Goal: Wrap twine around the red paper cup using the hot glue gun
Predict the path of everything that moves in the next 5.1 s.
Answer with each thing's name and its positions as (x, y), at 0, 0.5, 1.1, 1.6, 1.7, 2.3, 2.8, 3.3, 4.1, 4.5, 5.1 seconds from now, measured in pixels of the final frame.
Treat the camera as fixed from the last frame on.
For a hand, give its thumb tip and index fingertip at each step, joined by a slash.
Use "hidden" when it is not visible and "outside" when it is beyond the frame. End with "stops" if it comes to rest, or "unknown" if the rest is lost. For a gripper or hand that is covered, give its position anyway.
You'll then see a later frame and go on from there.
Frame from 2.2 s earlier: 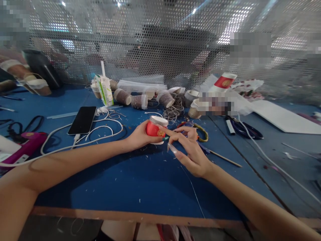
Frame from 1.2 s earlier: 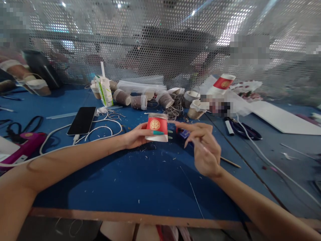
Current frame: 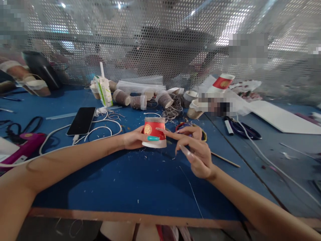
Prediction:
red paper cup: (154, 132) (155, 131) (158, 132) (157, 130) (155, 128) (149, 117) (154, 123) (155, 124) (156, 126) (155, 125) (154, 124)
blue hot glue gun: (183, 129) (183, 129) (183, 129) (183, 129) (183, 129) (183, 129) (188, 132) (193, 131) (185, 142) (187, 141) (190, 138)
left hand: (153, 139)/(164, 131) (157, 143)/(164, 130) (153, 140)/(163, 132) (158, 144)/(162, 126) (159, 142)/(158, 122) (149, 122)/(153, 117) (152, 130)/(158, 123) (159, 128)/(161, 123) (161, 132)/(160, 123) (160, 130)/(160, 122) (157, 129)/(161, 122)
right hand: (180, 150)/(177, 154) (170, 155)/(169, 155) (204, 132)/(198, 133) (201, 130)/(192, 144) (202, 128)/(196, 143) (189, 131)/(198, 126) (188, 138)/(196, 132) (183, 136)/(181, 134) (179, 142)/(185, 150) (181, 141)/(190, 150) (183, 140)/(194, 147)

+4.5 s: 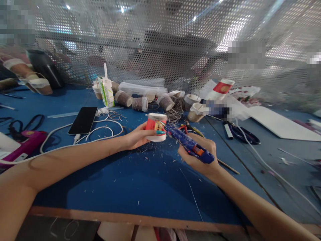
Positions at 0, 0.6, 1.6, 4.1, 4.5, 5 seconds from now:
blue hot glue gun: (190, 143) (192, 140) (190, 137) (188, 136) stops
left hand: (161, 132)/(161, 124) (159, 130)/(162, 124) (161, 130)/(163, 126) (157, 134)/(163, 128) (156, 132)/(164, 129) (153, 138)/(165, 132)
right hand: (181, 144)/(190, 152) (184, 142)/(194, 150) (178, 137)/(188, 123) (195, 131)/(189, 141) (199, 131)/(198, 134) (199, 132)/(193, 143)

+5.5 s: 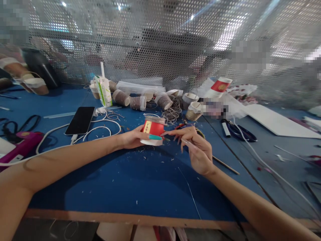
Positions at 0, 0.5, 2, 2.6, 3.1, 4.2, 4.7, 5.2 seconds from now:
blue hot glue gun: (182, 129) (182, 129) (182, 129) (182, 129) (185, 134) (191, 129) (193, 137) (190, 139)
left hand: (153, 138)/(162, 130) (155, 143)/(163, 129) (157, 143)/(161, 127) (154, 139)/(160, 125) (151, 131)/(159, 120) (153, 132)/(158, 125) (156, 136)/(159, 123) (155, 136)/(159, 123)
right hand: (185, 141)/(183, 151) (180, 148)/(180, 155) (199, 141)/(177, 146) (190, 130)/(189, 130) (183, 141)/(190, 135) (179, 132)/(179, 138) (178, 138)/(178, 143) (178, 140)/(182, 151)

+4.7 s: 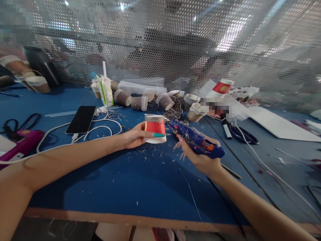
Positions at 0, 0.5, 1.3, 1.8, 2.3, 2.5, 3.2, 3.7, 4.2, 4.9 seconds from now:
red paper cup: (155, 129) (155, 128) (154, 127) (153, 127) (155, 131) (156, 132) (157, 132) (156, 131) (155, 128) (147, 121)
blue hot glue gun: (195, 139) (192, 141) (193, 139) (183, 132) (176, 144) stops
left hand: (157, 137)/(160, 124) (157, 137)/(160, 123) (155, 135)/(160, 122) (155, 133)/(158, 124) (156, 138)/(163, 127) (156, 141)/(163, 128) (157, 141)/(164, 128) (159, 140)/(161, 127) (160, 133)/(158, 123) (154, 128)/(144, 118)
right hand: (179, 139)/(179, 144) (180, 141)/(183, 152) (180, 141)/(189, 152) (174, 134)/(189, 135) (175, 155)/(177, 147) (175, 154)/(172, 149) (194, 141)/(185, 142) (198, 127)/(193, 137) (198, 126)/(194, 130) (166, 149)/(179, 142)

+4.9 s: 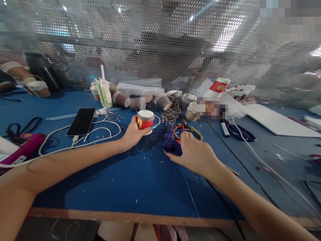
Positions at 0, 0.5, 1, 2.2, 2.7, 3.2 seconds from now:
blue hot glue gun: (172, 143) (173, 142) (183, 135) (195, 141) stops
left hand: (152, 128)/(142, 119) (150, 125)/(138, 117) (150, 125)/(139, 117) (158, 147)/(152, 136) (170, 122)/(177, 106) unknown
right hand: (165, 149)/(178, 141) (175, 150)/(176, 143) (183, 143)/(186, 143) (180, 116)/(175, 116) (183, 120)/(176, 118) (182, 118)/(180, 109)

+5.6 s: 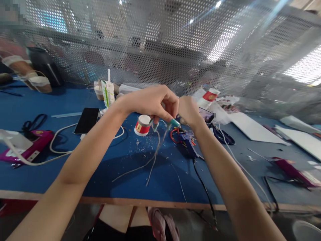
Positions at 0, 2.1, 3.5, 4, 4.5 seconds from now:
length of twine: (156, 146) (163, 141) (170, 145) (173, 142) (172, 149)
left hand: (172, 120)/(173, 120) (158, 126)/(163, 124) (165, 143)/(164, 143) (175, 126)/(178, 123) (160, 148)/(171, 147)
right hand: (166, 102)/(171, 107) (179, 149)/(172, 135) unknown

